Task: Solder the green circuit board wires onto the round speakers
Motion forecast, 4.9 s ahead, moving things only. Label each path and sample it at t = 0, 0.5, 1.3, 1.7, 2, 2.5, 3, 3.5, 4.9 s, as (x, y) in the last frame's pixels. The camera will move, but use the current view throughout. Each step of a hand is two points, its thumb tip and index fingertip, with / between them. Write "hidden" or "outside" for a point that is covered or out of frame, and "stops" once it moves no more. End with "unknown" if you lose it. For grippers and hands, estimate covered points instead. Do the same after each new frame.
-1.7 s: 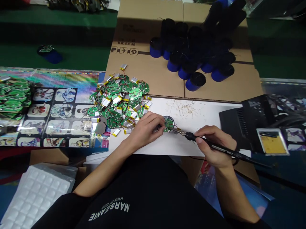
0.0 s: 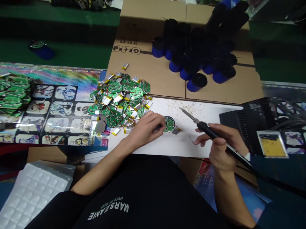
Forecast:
black soldering iron: (213, 135) (186, 130) (216, 142) (198, 161) (197, 160) (195, 161) (202, 167) (210, 148) (207, 129)
round blue speaker: (168, 123) (170, 123) (169, 124) (169, 124) (169, 125) (169, 125) (169, 125) (170, 125) (72, 40)
green circuit board with battery: (169, 125) (170, 126) (172, 126) (172, 127) (171, 127) (171, 126) (172, 126) (173, 127) (72, 32)
left hand: (163, 126)/(165, 128) (165, 128)/(165, 128) (165, 127)/(167, 130) (165, 126)/(169, 127) (165, 126)/(168, 129) (165, 126)/(167, 128) (165, 126)/(167, 128) (165, 127)/(167, 129) (95, 43)/(80, 47)
right hand: (215, 138)/(210, 126) (170, 133)/(172, 127) (212, 143)/(215, 137) (190, 153)/(190, 152) (190, 153)/(190, 152) (189, 153)/(188, 152) (194, 158)/(194, 156) (202, 146)/(209, 141) (196, 125)/(195, 119)

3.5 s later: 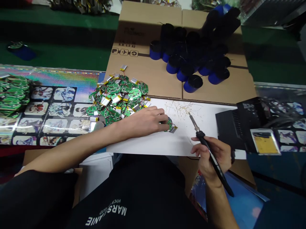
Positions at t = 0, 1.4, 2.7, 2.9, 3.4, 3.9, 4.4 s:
black soldering iron: (207, 146) (203, 128) (188, 127) (196, 118) (199, 123) (202, 137) (177, 136)
round blue speaker: (167, 123) (77, 50) (46, 39) stops
green circuit board with battery: (169, 125) (76, 41) (39, 31) stops
round blue speaker: (193, 83) (193, 83) (193, 83) (193, 83) (193, 83) (162, 128) (162, 126)
green circuit board with battery: hidden hidden (146, 78) (167, 101) (174, 115) (181, 130) (161, 130)
left hand: (163, 127)/(165, 129) (94, 46)/(79, 50) (146, 78)/(147, 71) (169, 101)/(163, 94) (166, 113)/(162, 111) (164, 126)/(163, 127) (162, 125)/(157, 126)
right hand: (198, 145)/(205, 139) (193, 125)/(191, 119) (167, 127)/(175, 120) (166, 118)/(183, 109) (170, 124)/(187, 115) (178, 137)/(191, 128) (163, 136)/(164, 128)

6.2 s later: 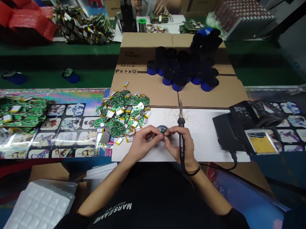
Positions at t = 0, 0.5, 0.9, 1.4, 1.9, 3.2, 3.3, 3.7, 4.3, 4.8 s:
black soldering iron: (182, 134) (180, 135) (179, 136) (193, 136) (203, 147) (196, 146) (195, 146) (195, 145) (203, 135) (181, 139)
right hand: (165, 137)/(169, 131) (165, 137)/(168, 132) (163, 140)/(166, 134) (191, 138)/(188, 128) (194, 144)/(195, 140) (185, 143)/(186, 142) (184, 143)/(186, 142) (184, 143)/(186, 141) (211, 142)/(202, 124) (166, 144)/(168, 134)

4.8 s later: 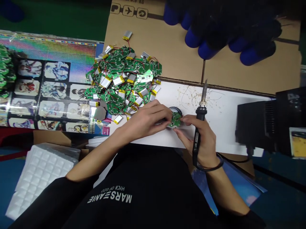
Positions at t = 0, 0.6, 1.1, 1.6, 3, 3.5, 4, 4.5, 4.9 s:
black soldering iron: (198, 127) (200, 122) (237, 138) (216, 159) (220, 161) (242, 144) (231, 137) (232, 129) (230, 127)
round blue speaker: (175, 116) (175, 115) (177, 115) (178, 116) (177, 115) (179, 115) (181, 114) (177, 109) outside
green circuit board with battery: (175, 120) (177, 118) (179, 118) (180, 117) (180, 117) (180, 116) (177, 116) (165, 108) outside
left hand: (171, 122)/(171, 122) (173, 124)/(175, 124) (173, 122)/(172, 124) (177, 121)/(172, 123) (175, 121)/(170, 123) (175, 121)/(170, 123) (172, 124)/(174, 124) (163, 114)/(162, 112) outside
right hand: (176, 130)/(183, 119) (180, 126)/(184, 116) (237, 144)/(241, 133) (202, 152)/(206, 147) (208, 153)/(211, 147) (238, 138)/(243, 137) (226, 130)/(230, 129) (227, 123)/(230, 120) (226, 121)/(229, 118)

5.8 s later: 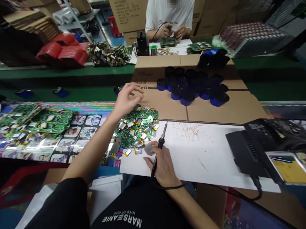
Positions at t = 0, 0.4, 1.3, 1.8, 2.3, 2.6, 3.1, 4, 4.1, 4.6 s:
black soldering iron: (158, 151) (200, 141) (213, 144) (220, 149) (193, 162) (190, 160) (192, 161) (191, 162) (190, 160) (194, 150)
round blue speaker: (176, 94) (176, 94) (173, 153) (176, 151) (174, 148) stops
green circuit board with battery: (149, 149) (176, 139) (206, 149) (196, 136) (175, 150) (174, 152) (174, 152) (172, 152) stops
left hand: (142, 96)/(141, 93) (164, 101)/(167, 96) (168, 157)/(176, 146) (171, 146)/(167, 137) (168, 150)/(169, 150) (171, 151)/(173, 152) (170, 152)/(175, 153) (172, 147)/(164, 144) (171, 146)/(167, 144) (175, 149)/(173, 148)
right hand: (149, 155)/(150, 151) (182, 140)/(187, 138) (199, 144)/(198, 142) (199, 147)/(205, 143) (179, 160)/(179, 159) (176, 158)/(176, 157) (176, 160)/(178, 155) (175, 159)/(175, 157) (175, 158)/(175, 155) (177, 151)/(181, 147)

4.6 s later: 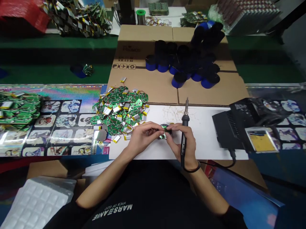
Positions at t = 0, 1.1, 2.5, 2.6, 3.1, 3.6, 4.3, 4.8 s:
black soldering iron: (184, 132) (184, 131) (201, 148) (198, 149) (195, 148) (195, 148) (205, 141) (183, 138)
right hand: (167, 134)/(172, 130) (167, 133)/(174, 131) (192, 145)/(195, 141) (190, 147)/(191, 143) (186, 146)/(188, 143) (186, 146)/(188, 143) (201, 145)/(197, 132) (167, 141)/(169, 134)

